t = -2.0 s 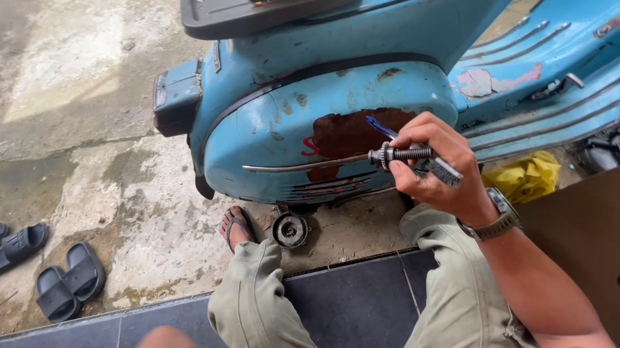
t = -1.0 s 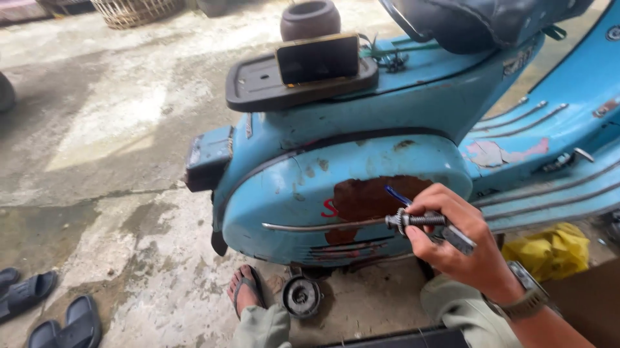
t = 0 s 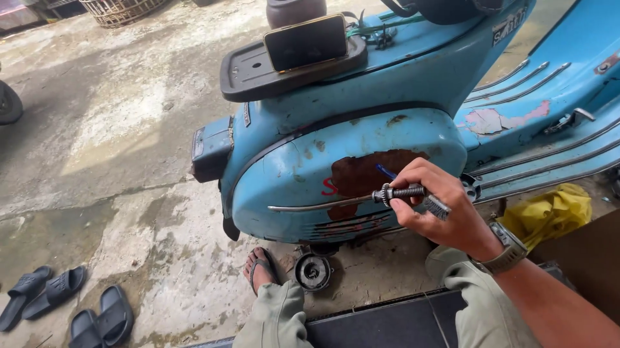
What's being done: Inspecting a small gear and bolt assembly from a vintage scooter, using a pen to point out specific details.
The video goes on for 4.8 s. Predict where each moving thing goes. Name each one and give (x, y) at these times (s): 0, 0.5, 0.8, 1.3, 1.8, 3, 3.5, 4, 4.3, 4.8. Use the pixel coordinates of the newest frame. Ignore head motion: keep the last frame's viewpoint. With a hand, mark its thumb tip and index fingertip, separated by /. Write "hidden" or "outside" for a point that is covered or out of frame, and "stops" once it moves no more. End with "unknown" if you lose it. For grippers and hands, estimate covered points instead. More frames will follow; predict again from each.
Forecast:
metal gear with threaded shaft: (394, 194) (396, 196) (391, 204) (383, 205) (351, 183) (364, 192) (364, 188) (362, 191) stops
blue-handled toothbrush: (415, 191) (415, 194) (410, 201) (404, 199) (406, 155) (416, 162) (404, 176) (405, 163) stops
left hand: (159, 309)/(184, 281) (295, 240)/(312, 220) (367, 198)/(381, 189) (360, 202)/(372, 201) (342, 199)/(340, 177) (366, 211)/(364, 187) (365, 208)/(361, 185) (369, 214)/(360, 186) (364, 212)/(359, 187) (356, 208)/(360, 183)
right hand: (389, 201)/(390, 189) (389, 205)/(391, 193) (385, 213)/(385, 199) (381, 211)/(376, 199) (400, 163)/(390, 159) (420, 172)/(402, 158) (409, 185)/(398, 174) (406, 176)/(394, 171) stops

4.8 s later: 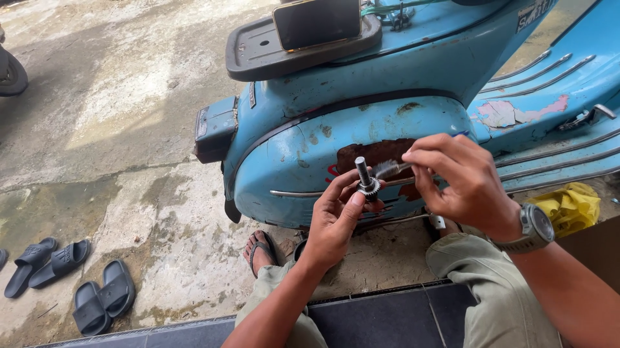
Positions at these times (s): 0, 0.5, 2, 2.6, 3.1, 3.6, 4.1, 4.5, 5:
left hand: (362, 196)/(368, 171) (359, 195)/(361, 179) (366, 199)/(368, 176) (365, 199)/(364, 181) (368, 201)/(364, 183) (371, 201)/(368, 181) (375, 203)/(369, 181) stops

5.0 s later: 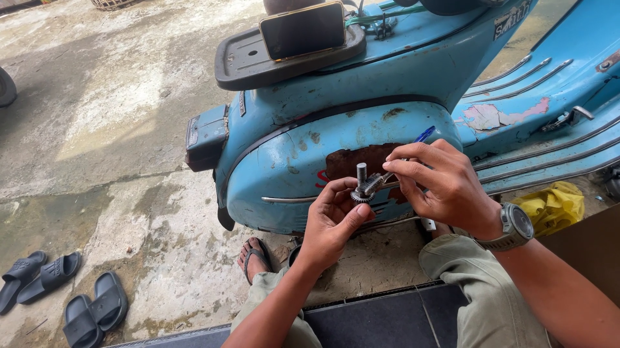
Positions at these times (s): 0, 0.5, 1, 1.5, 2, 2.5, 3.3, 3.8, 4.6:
blue-handled toothbrush: (399, 160) (393, 167) (396, 162) (392, 167) (397, 160) (390, 169) (394, 161) (387, 172) (396, 157)

